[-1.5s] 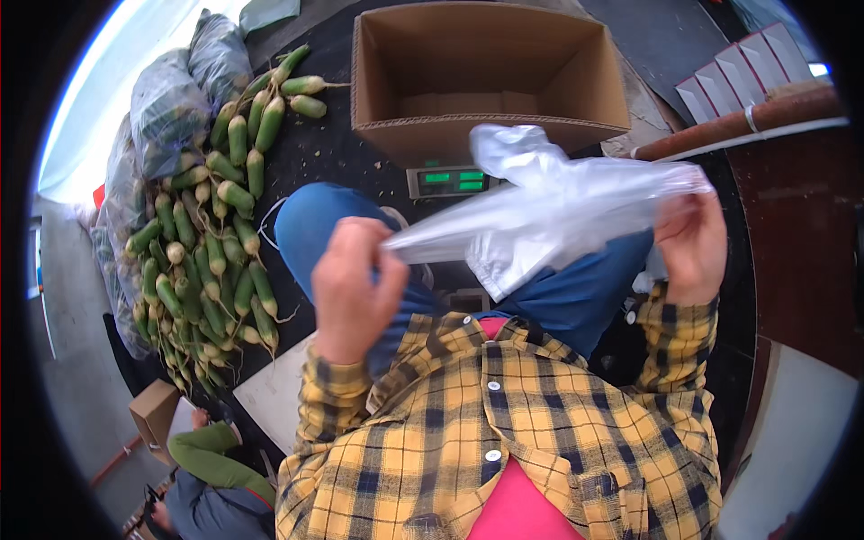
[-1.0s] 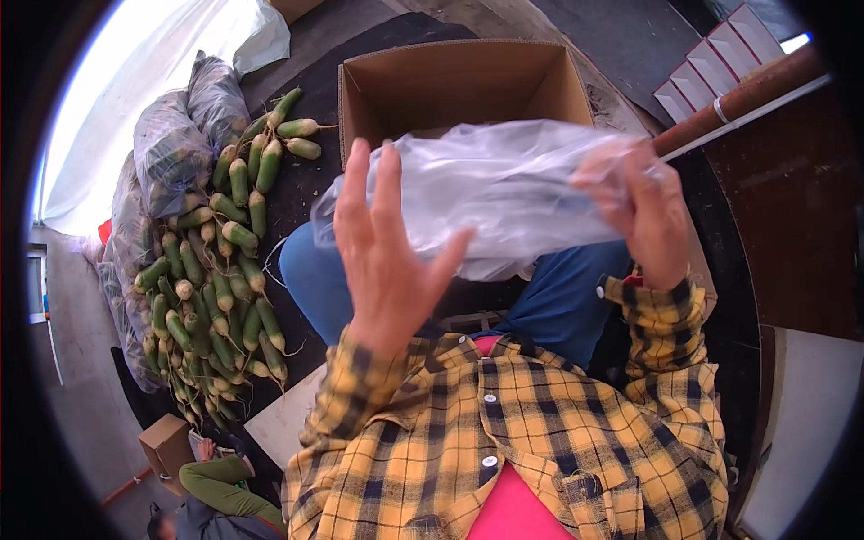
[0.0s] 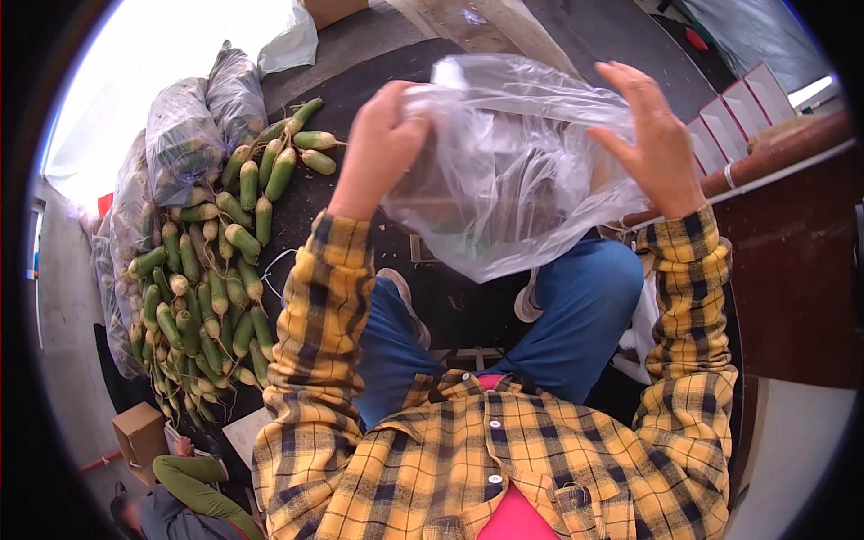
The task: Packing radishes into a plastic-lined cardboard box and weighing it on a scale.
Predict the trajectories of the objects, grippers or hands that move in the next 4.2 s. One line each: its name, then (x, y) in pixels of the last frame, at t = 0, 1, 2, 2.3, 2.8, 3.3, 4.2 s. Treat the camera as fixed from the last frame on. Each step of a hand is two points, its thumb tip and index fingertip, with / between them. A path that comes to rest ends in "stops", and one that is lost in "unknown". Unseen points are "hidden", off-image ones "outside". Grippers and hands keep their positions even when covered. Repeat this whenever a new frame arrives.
clear plastic liner bag: (506, 162) (463, 199) (522, 180) (527, 174) (514, 168) (504, 154) (529, 173)
open cardboard box: (499, 169) (499, 169) (518, 174) (514, 175) (485, 175) stops
left hand: (421, 104)/(427, 94) (408, 98)/(409, 101) (497, 184)/(461, 192) (477, 199)/(467, 195) (522, 220)/(513, 226) (532, 198)/(527, 182) (515, 132)/(506, 123)
right hand: (607, 114)/(616, 64) (450, 144)/(454, 142) (615, 139)/(611, 112) (619, 137)/(619, 118) (583, 142)/(576, 123) (582, 137)/(580, 130) (589, 141)/(578, 145)

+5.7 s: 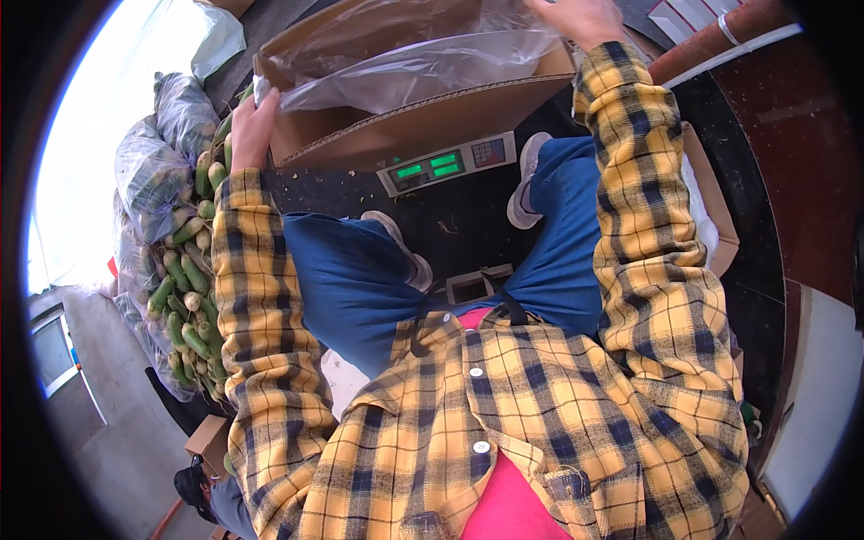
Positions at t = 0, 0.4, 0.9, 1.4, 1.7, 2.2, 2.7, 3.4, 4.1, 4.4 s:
clear plastic liner bag: (412, 57) outside (390, 45) (415, 19) (392, 29) (387, 38) (396, 43) (406, 34) (450, 20) (495, 26)
open cardboard box: (416, 81) (409, 17) (408, 57) (420, 49) (416, 49) (412, 50) (413, 51) (423, 40) (450, 35) (476, 47)
left hand: (273, 86)/(274, 95) outside (259, 88)/(262, 95) (307, 71)/(280, 36) (316, 92)/(308, 77) (280, 100)/(274, 104) (378, 105)/(344, 122) (390, 101)/(353, 117) (245, 197)/(242, 204) (286, 218)/(283, 224)

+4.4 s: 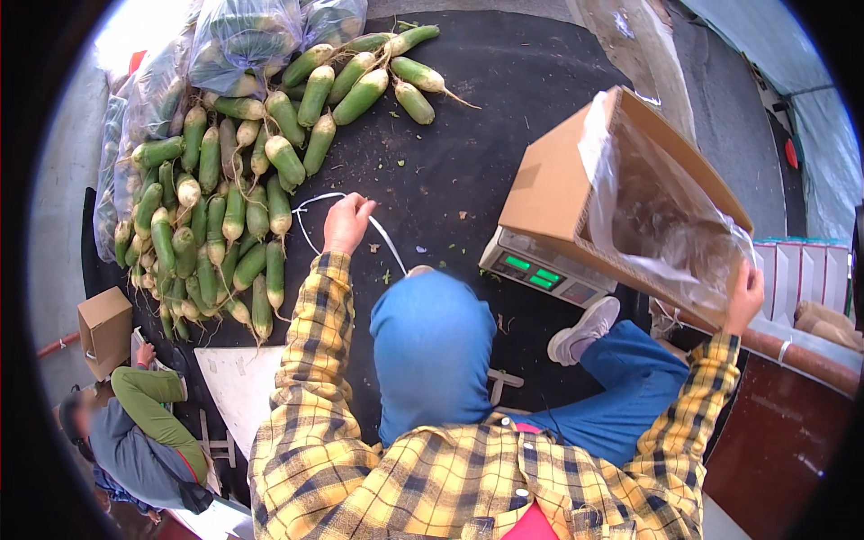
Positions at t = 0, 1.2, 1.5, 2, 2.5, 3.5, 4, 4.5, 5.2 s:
clear plastic liner bag: (661, 216) (699, 253) (701, 254) (718, 258) (725, 253) (734, 247) (725, 245) (728, 254) (716, 251)
open cardboard box: (624, 202) (632, 247) (631, 245) (637, 249) (643, 250) (649, 243) (643, 241) (641, 248) (632, 245)
green radish with curly root: (315, 94) (351, 162) (441, 244) stops
green and white radish: (285, 162) (285, 162) (281, 153) (345, 189) (379, 247) stops
green and white radish: (320, 143) (320, 143) (320, 143) (320, 143) (331, 152) (407, 255) stops
small green radish: hidden (257, 148) (257, 148) (257, 148) (257, 148) (261, 154) (347, 251) stops
slender green radish: hidden hidden hidden (280, 161) (280, 161) (280, 161) (280, 161) (279, 157) (328, 281)
left hand: (372, 203)/(362, 205) (348, 195)/(324, 170) (303, 164)/(268, 161) (344, 210)/(334, 189) (343, 146)/(313, 159) (268, 187)/(263, 194) (328, 268)/(320, 268) (289, 183)/(267, 184) (339, 325)/(321, 316)
right hand: (746, 261)/(743, 270) (758, 287)/(753, 292) (758, 286)/(753, 290) (761, 289)/(758, 291) (763, 291)/(761, 292) (766, 287)/(764, 292) (763, 285)/(759, 292) stops

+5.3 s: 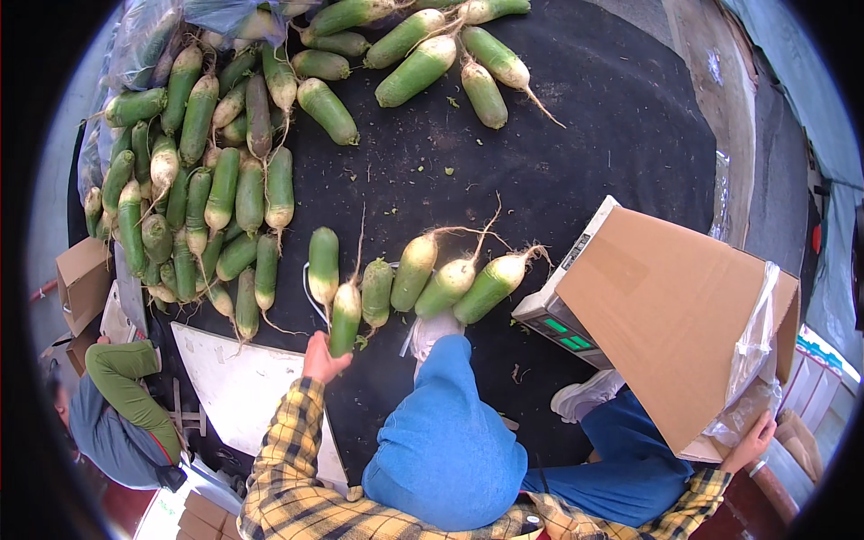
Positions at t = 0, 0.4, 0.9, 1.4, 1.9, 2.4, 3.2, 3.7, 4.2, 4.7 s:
clear plastic liner bag: (749, 364) (762, 365) (754, 368) (752, 375) (747, 376) (751, 377) (754, 372) (747, 406) (747, 391) (747, 369)
open cardboard box: (678, 324) (686, 325) (680, 335) (674, 342) (670, 342) (667, 348) (669, 344) (665, 358) (665, 351) (671, 338)
slender green radish: (346, 317) (356, 340) stops
green radish with long root: (328, 111) (328, 111) (352, 193) (348, 219) (344, 248) stops
large green radish: (417, 70) (417, 70) (417, 70) (422, 62) (384, 257) (383, 265) (382, 282) stops
short pale green radish: (483, 94) (483, 94) (483, 94) (483, 94) (483, 94) (485, 92) (425, 219) stops
green radish with straight root: (495, 58) (495, 58) (495, 58) (495, 58) (495, 58) (495, 58) (495, 58) (491, 59) (484, 70) (402, 272)
left hand: (350, 356)/(331, 343) (340, 181)/(311, 178) (353, 212)/(343, 205) (409, 100)/(384, 76) (366, 296)/(343, 269) (498, 104)/(448, 92) (439, 189)/(428, 160) (509, 127)/(506, 126) (470, 113)/(459, 118) (379, 340)/(368, 342)

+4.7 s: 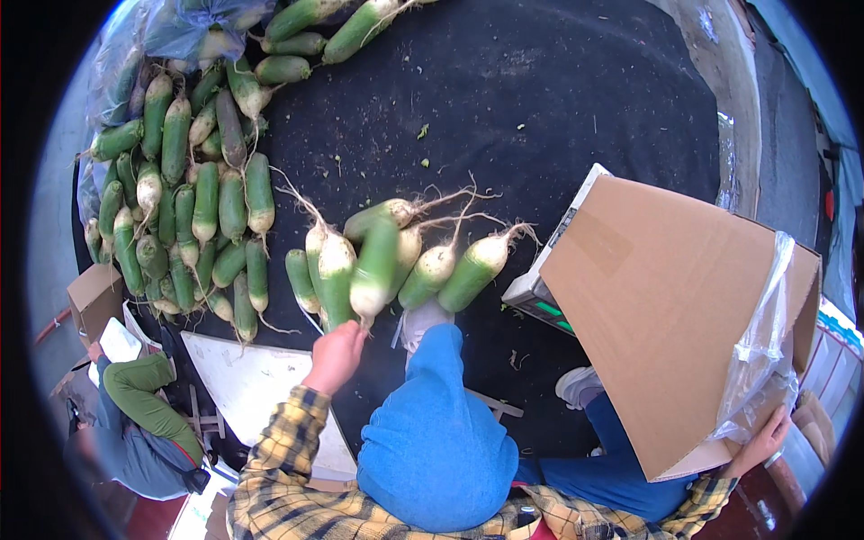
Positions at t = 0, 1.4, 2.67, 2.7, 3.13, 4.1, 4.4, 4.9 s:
clear plastic liner bag: (761, 351) (763, 381) (757, 400) (756, 402) (743, 362) (743, 341) (701, 313) (741, 365)
open cardboard box: (678, 317) (672, 340) (671, 346) (670, 347) (671, 323) (674, 311) (701, 313) (725, 361)
green radish with straight root: (374, 267) (406, 283) stops
green and white radish: (360, 28) (333, 120) hidden hidden (281, 228) stops
plump green radish: (304, 13) (304, 13) (304, 13) (304, 13) (304, 13) (392, 117) (218, 207) (698, 320)
long green radish: hidden hidden outside outside (436, 207) (451, 242) stops
small radish leaf sprig: hidden hidden hidden hidden (412, 111) (434, 144) stops
left hand: (364, 335)/(354, 338) (318, 158)/(304, 131) (399, 31)/(403, 39) (404, 40)/(405, 48) (451, 322)/(442, 320) (381, 121)/(394, 115) outside/(147, 224) (681, 342)/(717, 305)
right hand: (782, 410)/(777, 407) (777, 420)/(776, 414) (776, 420)/(774, 418) (776, 420)/(774, 418) (777, 416)/(772, 413) (776, 415)/(775, 408) (776, 401)/(768, 405) (784, 397)/(780, 389)

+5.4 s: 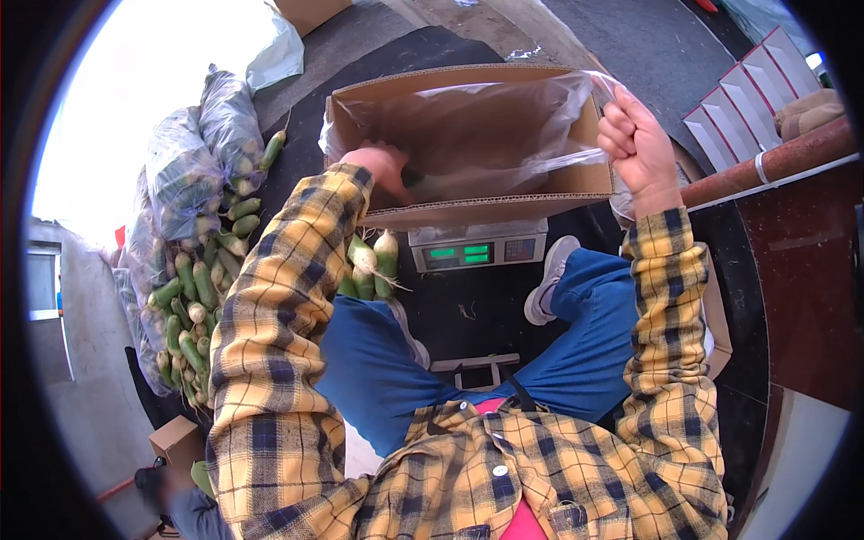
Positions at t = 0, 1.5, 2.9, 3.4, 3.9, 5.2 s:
clear plastic liner bag: (486, 135) (464, 133) (481, 147) (475, 144) (443, 162) (479, 162)
long green radish: (360, 255) (360, 255) (358, 245) (273, 240) (213, 244) (496, 150)
small radish leaf sprig: (328, 209) (328, 209) (327, 209) (341, 233) (341, 224) (475, 324)
left hand: (407, 202)/(403, 161) (317, 128)/(319, 135) (387, 281)/(384, 263) (212, 245)/(224, 242) (73, 271)/(96, 252) (457, 108)/(458, 120)
right hand: (616, 89)/(604, 92) (602, 87)/(603, 91) (601, 105)/(611, 94) (585, 110)/(595, 99) (509, 153)/(512, 104) (584, 104)/(567, 85)

